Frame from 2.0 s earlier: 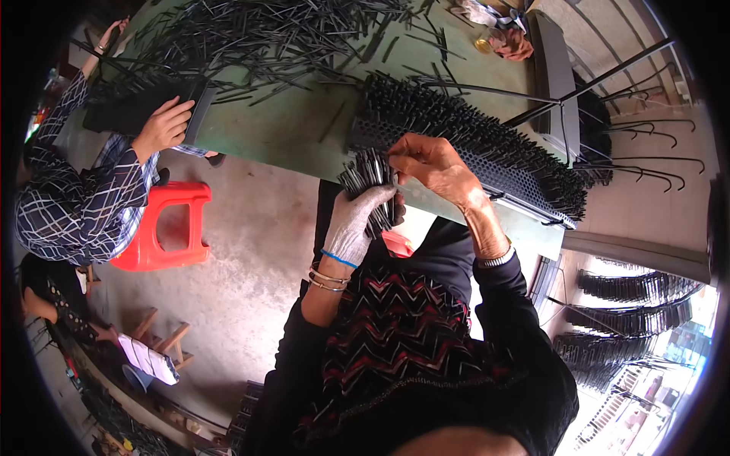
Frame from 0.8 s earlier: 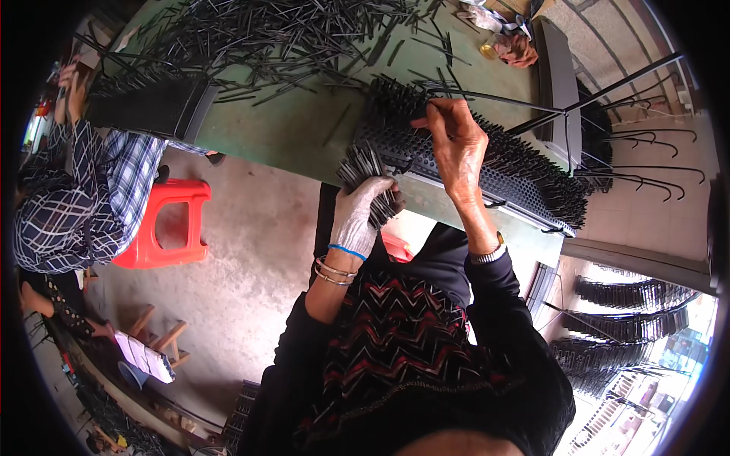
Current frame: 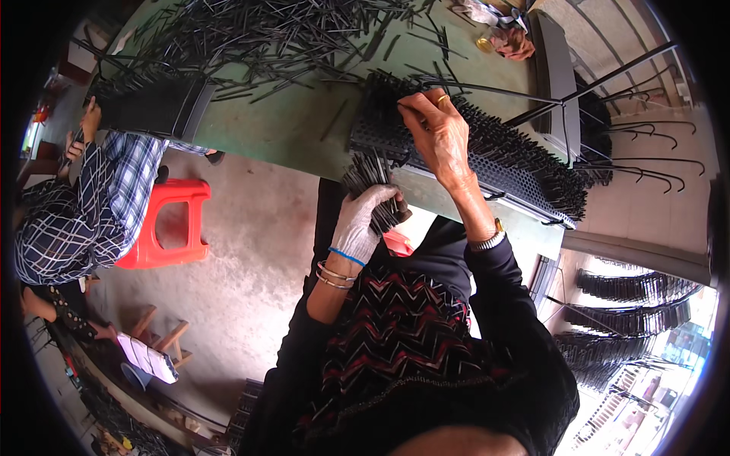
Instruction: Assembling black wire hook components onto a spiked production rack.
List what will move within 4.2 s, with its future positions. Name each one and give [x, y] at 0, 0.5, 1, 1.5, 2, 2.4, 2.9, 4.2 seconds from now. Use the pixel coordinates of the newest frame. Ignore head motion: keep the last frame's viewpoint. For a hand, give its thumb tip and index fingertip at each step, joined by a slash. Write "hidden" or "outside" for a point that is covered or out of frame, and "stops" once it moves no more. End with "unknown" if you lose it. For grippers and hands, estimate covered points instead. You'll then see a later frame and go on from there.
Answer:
thin black plastic strip: hidden hidden hidden hidden hidden [426, 134] [423, 115] hidden
left hand: [387, 186]/[391, 182] [393, 184]/[397, 180] [393, 185]/[397, 180] [391, 185]/[397, 183] [398, 189]/[403, 186] [399, 181]/[405, 179] stops
right hand: [405, 111]/[405, 102] [406, 110]/[403, 99] [405, 107]/[411, 87] [402, 107]/[403, 100] [405, 140]/[407, 128] [441, 114]/[444, 112] [433, 100]/[442, 97] [445, 127]/[448, 123]

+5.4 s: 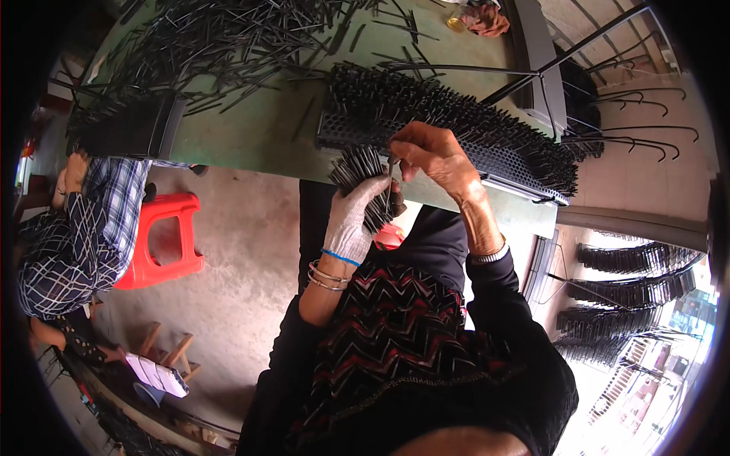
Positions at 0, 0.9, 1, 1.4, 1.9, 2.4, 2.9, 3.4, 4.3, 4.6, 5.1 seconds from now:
bundle of thin black plastic strips: [363, 177] [364, 174] [366, 175] [367, 185] [366, 178] [375, 180] [371, 178] [371, 182] [379, 183] [383, 183] [386, 182]
thin black plastic strip: [390, 169] [388, 121] hidden hidden hidden hidden hidden hidden hidden hidden hidden
thin black plastic strip: hidden hidden hidden [412, 139] [406, 113] hidden hidden hidden hidden hidden hidden
thin black plastic strip: hidden hidden hidden hidden hidden hidden [407, 176] [419, 126] hidden hidden hidden
left hand: [381, 177]/[388, 173] [384, 175]/[386, 176] [385, 176]/[388, 175] [385, 177]/[389, 173] [382, 175]/[387, 174] [395, 179]/[398, 177] [389, 174]/[394, 171] [390, 179]/[395, 177] [399, 182]/[402, 180] [403, 184]/[409, 181] [405, 183]/[410, 183]
right hand: [394, 146]/[392, 146] [394, 114]/[400, 107] [405, 113]/[412, 105] [427, 122]/[426, 118] [415, 103]/[415, 95] [392, 160]/[391, 154] [417, 150]/[415, 145] [435, 113]/[435, 106] [400, 165]/[403, 156] [409, 168]/[408, 165] [416, 168]/[413, 165]

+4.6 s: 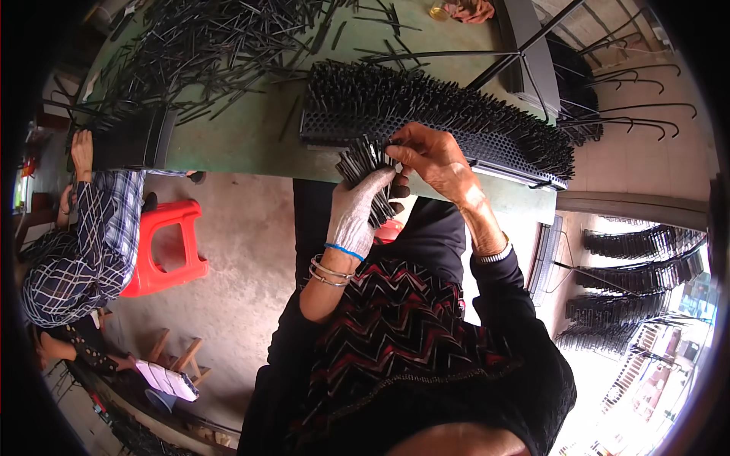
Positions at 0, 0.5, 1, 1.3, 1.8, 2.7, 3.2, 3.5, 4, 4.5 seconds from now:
thin black plastic strip: hidden [395, 162] [413, 114] [409, 116] hidden hidden hidden hidden hidden hidden
thin black plastic strip: hidden hidden hidden hidden hidden [394, 176] [390, 169] [412, 150] [420, 122] [421, 123]
left hand: [387, 169]/[394, 167] [389, 168]/[396, 168] [382, 165]/[389, 165] [382, 169]/[386, 172] [381, 172]/[386, 175] [385, 177]/[391, 175] [393, 176]/[392, 177] [374, 170]/[375, 169] [386, 167]/[393, 168] [388, 167]/[395, 168]
right hand: [391, 152]/[391, 149] [398, 152]/[397, 150] [428, 103]/[431, 98] [424, 105]/[425, 100] [402, 111]/[401, 98] [399, 158]/[395, 154] [399, 161]/[395, 157] [429, 138]/[427, 133] [438, 105]/[438, 100] [438, 107]/[438, 101]

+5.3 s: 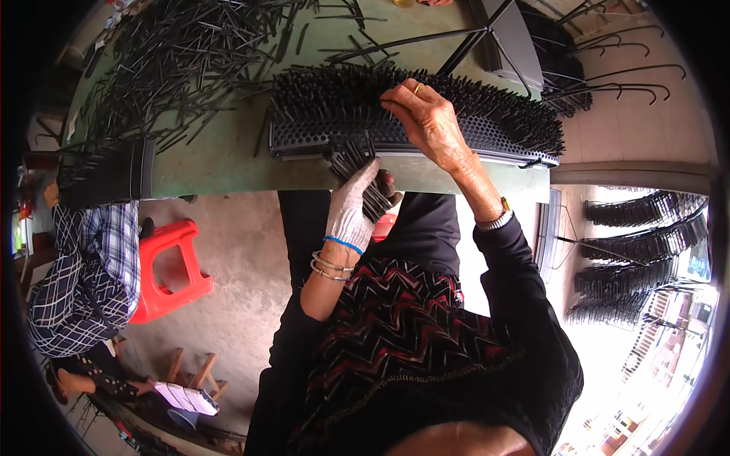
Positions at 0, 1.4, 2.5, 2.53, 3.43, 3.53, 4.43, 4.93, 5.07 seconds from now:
bundle of thin black plastic strips: [357, 169] [362, 175] [371, 179] [370, 178] [370, 177] [373, 176] [382, 174] [383, 183] [376, 179]
thin black plastic strip: hidden [390, 158] [418, 112] [418, 111] hidden hidden hidden hidden hidden
thin black plastic strip: hidden hidden hidden hidden hidden hidden hidden [409, 171] [424, 149]
left hand: [372, 159]/[378, 163] [381, 166]/[388, 165] [387, 169]/[393, 172] [387, 170]/[392, 172] [387, 165]/[392, 168] [389, 165]/[395, 167] [398, 170]/[402, 171] [398, 173]/[404, 176] [391, 166]/[400, 169]
right hand: [391, 107]/[387, 97] [391, 148]/[389, 145] [431, 95]/[431, 91] [432, 95]/[431, 91] [411, 115]/[411, 98] [410, 128]/[411, 112] [434, 113]/[434, 104] [416, 153]/[413, 146] [446, 130]/[444, 125]

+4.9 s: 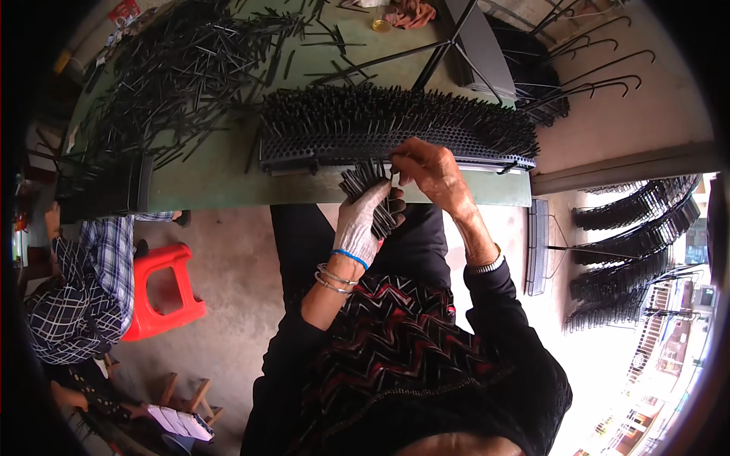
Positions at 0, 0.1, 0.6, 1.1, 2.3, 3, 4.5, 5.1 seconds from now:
bundle of thin black plastic strips: [368, 192] [361, 188] [366, 187] [367, 193] [316, 169] [303, 156] [380, 182] [380, 182]
black perforated rack with hanging hook: [397, 129] [397, 129] [397, 129] [397, 129] [411, 136] [406, 131] stops
thin black plastic strip: [391, 178] [404, 156] [404, 126] hidden hidden hidden hidden hidden
left hand: [381, 181]/[388, 184] [375, 175]/[383, 178] [379, 176]/[384, 180] [384, 184]/[391, 186] [332, 154]/[337, 158] [308, 140]/[319, 145] [391, 166]/[401, 171] [396, 171]/[402, 175]
right hand: [397, 159]/[394, 155] [423, 136]/[422, 132] [410, 121]/[410, 113] [394, 168]/[394, 166] [470, 151]/[459, 163] [474, 148]/[461, 157] [444, 117]/[446, 113] [440, 117]/[441, 111]

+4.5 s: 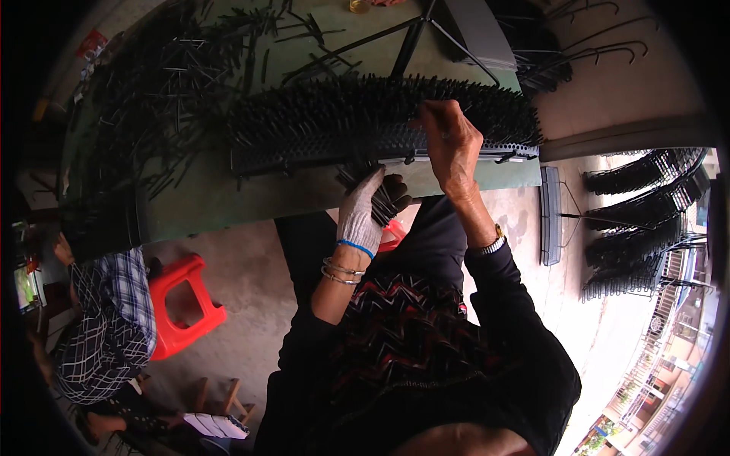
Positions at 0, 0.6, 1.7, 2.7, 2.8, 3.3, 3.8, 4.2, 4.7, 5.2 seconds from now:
bundle of thin black plastic strips: [367, 186] [366, 187] [380, 190] [379, 180] [379, 181] [384, 188] [392, 182] stops
thin black plastic strip: hidden hidden hidden hidden hidden hidden [418, 171] [435, 119] [435, 106] hidden
left hand: [376, 168]/[388, 171] [381, 174]/[389, 176] [402, 180]/[404, 181] [390, 170]/[396, 172] [393, 171]/[398, 172] [403, 174]/[410, 178] [412, 173]/[416, 177] [402, 166]/[405, 167] [400, 172]/[405, 175] [403, 173]/[407, 176]
right hand: [426, 111]/[428, 106] [421, 111]/[422, 105] [408, 157]/[403, 152] [407, 120]/[404, 109] [408, 121]/[404, 106] [411, 162]/[411, 160] [425, 151]/[422, 150] [459, 104]/[458, 98] [454, 100]/[453, 91] [446, 103]/[442, 91]

